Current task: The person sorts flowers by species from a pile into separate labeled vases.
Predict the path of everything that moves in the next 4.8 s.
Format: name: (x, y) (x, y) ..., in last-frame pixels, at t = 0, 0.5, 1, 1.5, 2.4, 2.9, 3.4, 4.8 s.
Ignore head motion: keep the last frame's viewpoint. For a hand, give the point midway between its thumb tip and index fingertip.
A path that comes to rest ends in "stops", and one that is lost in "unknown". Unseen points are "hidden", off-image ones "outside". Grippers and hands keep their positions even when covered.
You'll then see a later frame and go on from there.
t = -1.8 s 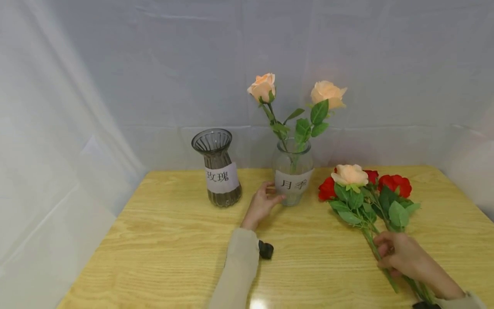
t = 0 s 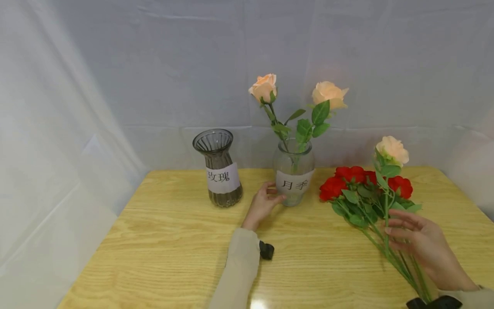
peach rose: (387, 174) (389, 173) (402, 170) (413, 170) (420, 163) (417, 162) (414, 156) (405, 139)
right hand: (374, 217) (375, 210) (376, 202) (376, 194) (368, 184) (363, 179) (355, 171) (339, 155)

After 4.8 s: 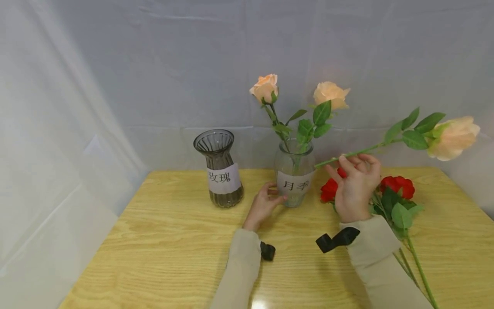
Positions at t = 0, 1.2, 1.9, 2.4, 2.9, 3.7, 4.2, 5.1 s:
peach rose: (408, 139) (403, 119) (389, 100) (380, 106) (346, 98) (350, 131) (362, 118) (353, 108)
right hand: (340, 155) (327, 139) (312, 140) (304, 143) (295, 147) (303, 151) (314, 144) (315, 145)

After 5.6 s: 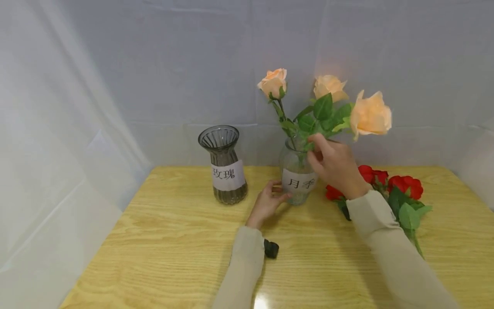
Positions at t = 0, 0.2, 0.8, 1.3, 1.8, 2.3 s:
peach rose: (347, 123) (330, 132) (306, 143) stops
left hand: (279, 186) (279, 187) (278, 188) (257, 188) (238, 190) (218, 187)
right hand: (302, 147) (305, 159) (335, 175) (350, 179) (362, 183) (372, 186)

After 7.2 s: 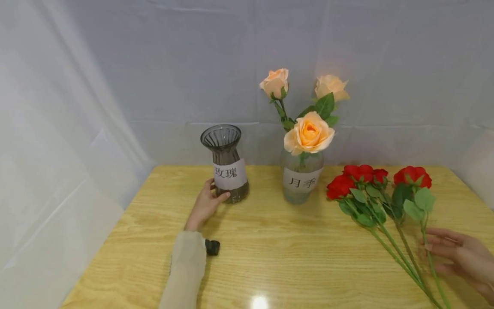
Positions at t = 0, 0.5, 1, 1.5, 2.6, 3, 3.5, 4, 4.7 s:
large red rose: (420, 204) (429, 194) (431, 190) (412, 182) (389, 180) (373, 180) (359, 182) (348, 187) (310, 155)
right hand: (410, 232) (414, 210) (394, 209) (373, 196) (325, 183) (306, 169) (286, 163) (272, 159) (241, 143)

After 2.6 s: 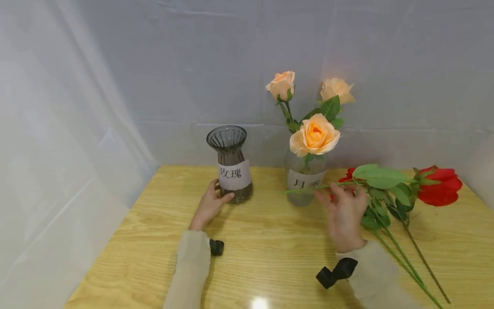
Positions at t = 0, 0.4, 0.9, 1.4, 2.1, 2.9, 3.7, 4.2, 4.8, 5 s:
large red rose: (394, 183) (378, 182) (364, 184) (353, 189) (316, 156) (241, 125) (221, 136) stops
right hand: (330, 185) (311, 171) (291, 164) (277, 160) (247, 143) (228, 138) (243, 162) (259, 184) (281, 194) (289, 196)

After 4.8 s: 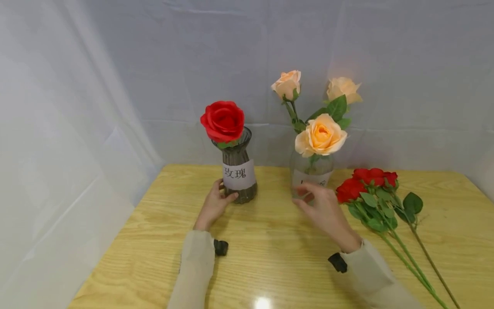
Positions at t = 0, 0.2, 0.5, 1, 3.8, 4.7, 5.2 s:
dark red rosebud: (404, 209) (404, 209) (404, 209) (404, 209) (417, 194) (421, 188) (413, 186)
right hand: (286, 194) (294, 196) (309, 199) (336, 202) (415, 224) (403, 216) (392, 210)

